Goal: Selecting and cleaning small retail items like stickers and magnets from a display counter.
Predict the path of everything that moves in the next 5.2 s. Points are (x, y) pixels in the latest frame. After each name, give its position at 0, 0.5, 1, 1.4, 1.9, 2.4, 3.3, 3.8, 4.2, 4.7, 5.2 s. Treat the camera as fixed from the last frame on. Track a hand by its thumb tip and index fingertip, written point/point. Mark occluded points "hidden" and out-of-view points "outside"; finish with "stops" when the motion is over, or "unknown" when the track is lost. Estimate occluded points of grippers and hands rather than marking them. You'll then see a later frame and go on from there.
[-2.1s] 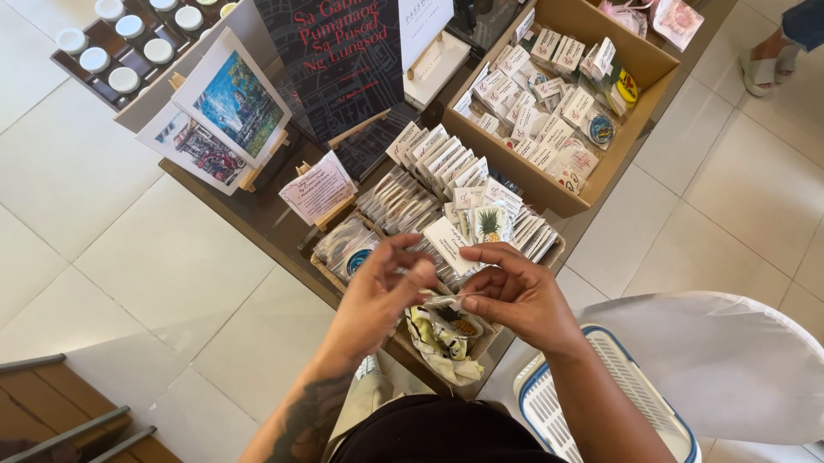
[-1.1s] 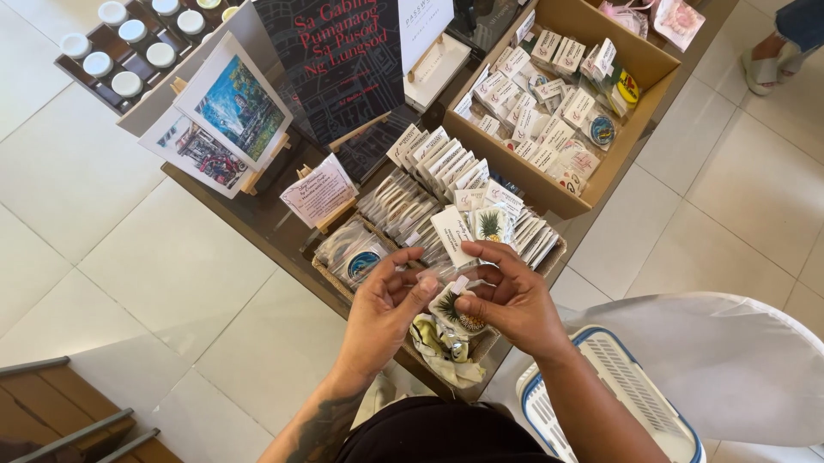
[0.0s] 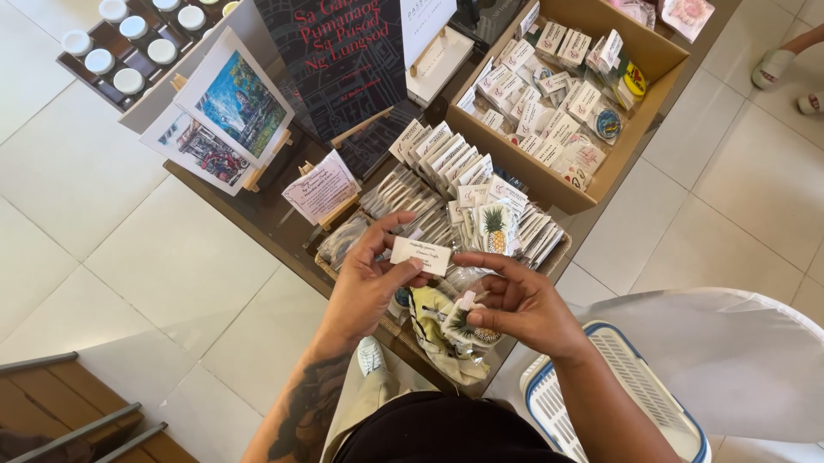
left hand: (418, 261)/(413, 216) (420, 280)/(417, 244) (420, 279)/(417, 244) (428, 285)/(423, 245) (427, 290)/(423, 249) (419, 290)/(425, 261) (419, 294)/(426, 272) (432, 303)/(425, 258) (423, 295)/(404, 253) (421, 299)/(397, 258) (419, 297)/(407, 270)
right hand: (473, 316)/(460, 259) (473, 304)/(463, 273) (469, 314)/(460, 279) (466, 322)/(453, 288) (466, 316)/(454, 285) (464, 314)/(452, 284) (460, 315)/(457, 263) (458, 313)/(450, 272) (458, 308)/(453, 264) (475, 288)/(464, 271) (469, 286)/(476, 249)

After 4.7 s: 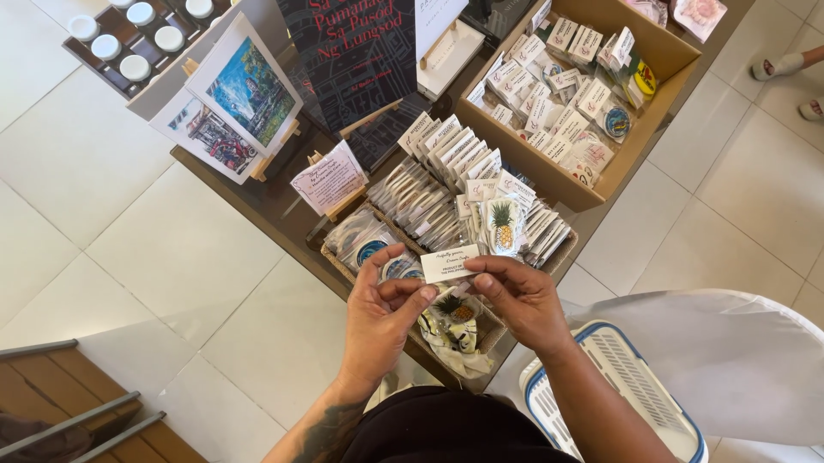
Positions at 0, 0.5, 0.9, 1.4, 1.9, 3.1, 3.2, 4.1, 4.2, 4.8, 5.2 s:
pineapple sticker packet with white label: (455, 301) (450, 306) (446, 302) (443, 306) (380, 261) (418, 288) (420, 289) (424, 291) (424, 289) (420, 290) (417, 296)
yellow patterned cloth: (452, 340) (452, 340) (452, 340) (452, 340) (438, 302) (486, 359) (488, 360) (454, 364) stops
left hand: (428, 292)/(404, 250) (426, 290)/(414, 262) (424, 289)/(412, 259) (419, 284)/(425, 278) (343, 252)/(349, 242) (394, 276)/(397, 268) (400, 277)/(402, 271) (409, 286)/(408, 278) (409, 285)/(401, 269) (406, 299)/(366, 251) (384, 288)/(353, 247)
right hand: (482, 282)/(472, 265) (477, 280)/(484, 243) (469, 278)/(462, 260) (459, 281)/(450, 262) (425, 351)/(421, 316) (508, 362)/(497, 348) (504, 359)/(497, 345) (431, 294)/(424, 280) (430, 290)/(431, 279) (416, 278)/(413, 270) (411, 282)/(406, 271)

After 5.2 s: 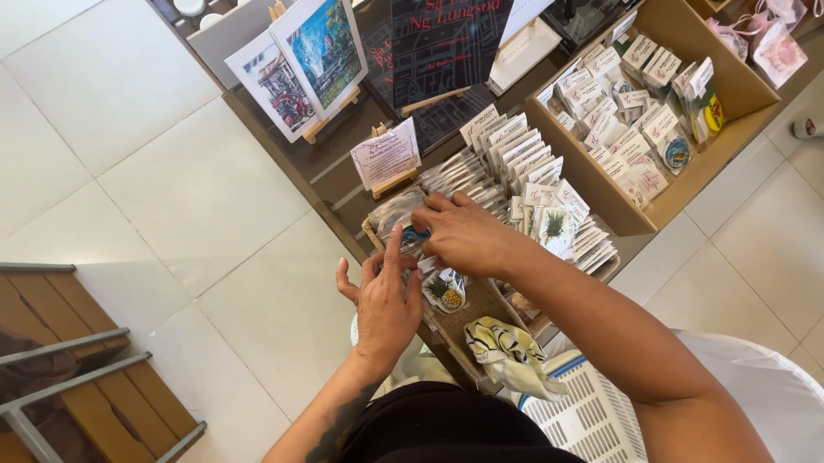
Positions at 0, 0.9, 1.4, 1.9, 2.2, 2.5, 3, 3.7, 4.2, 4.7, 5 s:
pineapple sticker packet with white label: (444, 287) (444, 281) (446, 281) (453, 284) (472, 303) stops
yellow patterned cloth: (509, 356) (509, 356) (509, 356) (509, 356) (571, 376) (646, 405) (743, 371) (710, 313) (660, 287) (707, 291) (660, 358)
pineapple sticker in clear sleeve: (555, 228) (555, 228) (555, 228) (555, 228) (555, 228) (555, 228) (550, 237) (512, 236) (521, 222) (516, 243) (489, 245)
left hand: (414, 274)/(394, 227) (422, 269)/(425, 255) (422, 270)/(428, 257) (422, 265)/(421, 236) (477, 266)/(480, 246) (542, 236)/(537, 211) (549, 224)/(540, 195) (504, 215)/(501, 206) (518, 205)/(513, 196) (509, 232)/(516, 222) (469, 231)/(476, 217)
right hand: (443, 272)/(439, 261) (443, 316)/(464, 284) (447, 309)/(472, 288) (463, 321)/(479, 280) (505, 385)/(491, 333) (538, 361)/(527, 338) (650, 323)/(613, 295) (613, 269)/(616, 237) (594, 256)/(579, 241) (566, 265)/(575, 232) (526, 322)/(527, 282)

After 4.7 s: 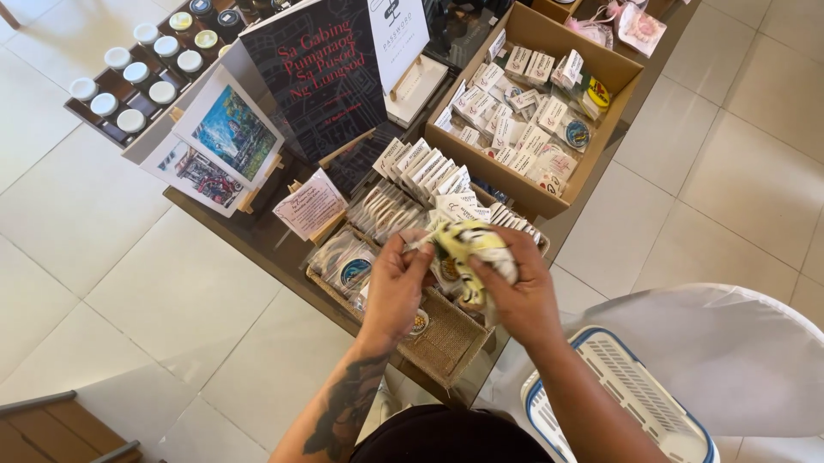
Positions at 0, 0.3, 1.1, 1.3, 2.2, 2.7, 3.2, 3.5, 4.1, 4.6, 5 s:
yellow patterned cloth: (476, 253) (461, 308) (464, 367) (462, 364) (486, 362) (455, 393) (449, 396) (447, 394) (453, 393) (461, 364) (467, 348)
pineapple sticker in clear sleeve: (438, 255) (411, 263) (414, 300) (421, 307) (418, 324) (415, 324) (407, 321) (404, 316) (410, 320) stops
left hand: (428, 247)/(433, 236) (389, 255)/(393, 242) (388, 287)/(394, 273) (398, 295)/(407, 281) (405, 322)/(404, 305) (401, 319)/(400, 300) (373, 323)/(397, 296) (369, 306)/(385, 270) (367, 300)/(376, 257) (414, 263)/(402, 233) (429, 257)/(414, 217)
right hand: (479, 262)/(483, 231) (463, 324)/(454, 287) (451, 347)/(437, 313) (450, 336)/(440, 311) (469, 330)/(457, 321) (431, 370)/(424, 347) (423, 373)/(420, 345) (422, 371)/(419, 339) (429, 373)/(421, 338) (449, 351)/(438, 333) (459, 325)/(449, 315)

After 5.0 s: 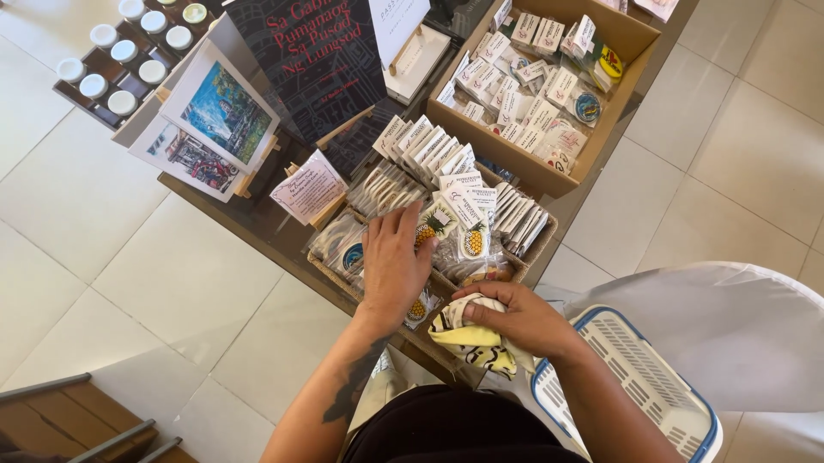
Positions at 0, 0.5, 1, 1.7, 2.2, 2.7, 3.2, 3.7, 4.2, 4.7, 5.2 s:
yellow patterned cloth: (471, 334) (509, 310) (440, 298) (459, 301) (452, 305) (447, 304) (455, 290) (438, 296) (464, 335) (459, 339) (448, 346)
pineapple sticker packet with white label: (434, 225) (403, 263) (414, 266) (404, 277) (422, 275) (417, 270) (416, 278) (416, 272) (422, 284) (421, 304) (418, 305)
left hand: (433, 242)/(417, 201) (393, 268)/(394, 244) (415, 302)/(424, 282) (401, 296)/(411, 277) (424, 304)/(431, 285) (414, 295)/(425, 296) (408, 292)/(422, 285) (410, 299)/(425, 295) (416, 306)/(423, 296) (406, 315)/(396, 313) (401, 316)/(392, 317)
right hand: (463, 312)/(453, 302) (502, 292)/(491, 275) (450, 304)/(442, 274) (460, 308)/(452, 279) (453, 313)/(446, 282) (450, 309)/(443, 277) (459, 296)/(448, 270) (441, 301)/(442, 265) (457, 329)/(437, 305) (452, 333)/(441, 308) (439, 337)/(436, 318)

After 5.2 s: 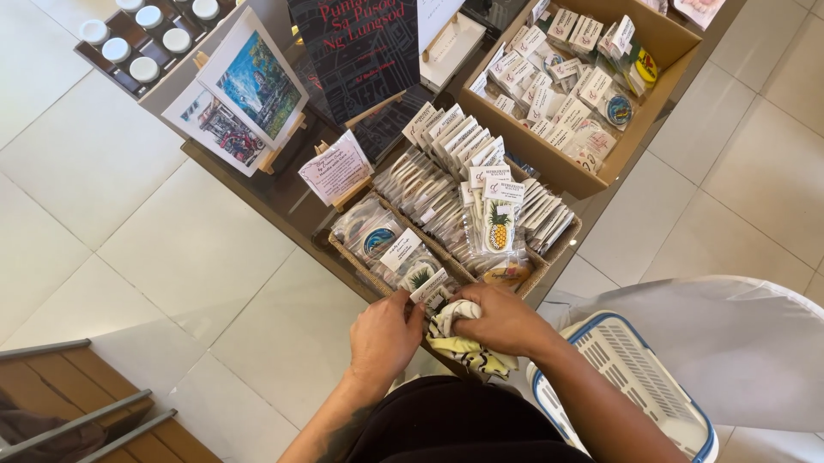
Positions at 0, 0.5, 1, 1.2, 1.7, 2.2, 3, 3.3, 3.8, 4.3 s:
yellow patterned cloth: (465, 338) (466, 348) (466, 351) (472, 345) (500, 321) (520, 299) (524, 301) (505, 279) (459, 292) (465, 287)
pineapple sticker packet with white label: (435, 296) (434, 295) (436, 300) (435, 296) (448, 316) stops
pineapple sticker packet with white label: (498, 225) (498, 225) (498, 225) (498, 225) (498, 225) (499, 222) (480, 238) (461, 253) (439, 261) (428, 276)
left hand: (419, 305)/(410, 306) (414, 300)/(404, 287) (421, 304)/(410, 293) (427, 306)/(416, 293) (459, 279)/(451, 267) (492, 227)/(467, 217) (472, 242)/(466, 233) (459, 271)/(463, 243) (440, 292)/(451, 275) (430, 296)/(438, 280)
right hand: (457, 328)/(453, 310) (461, 338)/(453, 315) (461, 342)/(456, 318) (467, 336)/(461, 320) (491, 309)/(482, 286) (516, 281)/(510, 264) (519, 282)/(511, 261) (520, 261)/(512, 245) (461, 302)/(464, 265) (455, 305)/(452, 273)

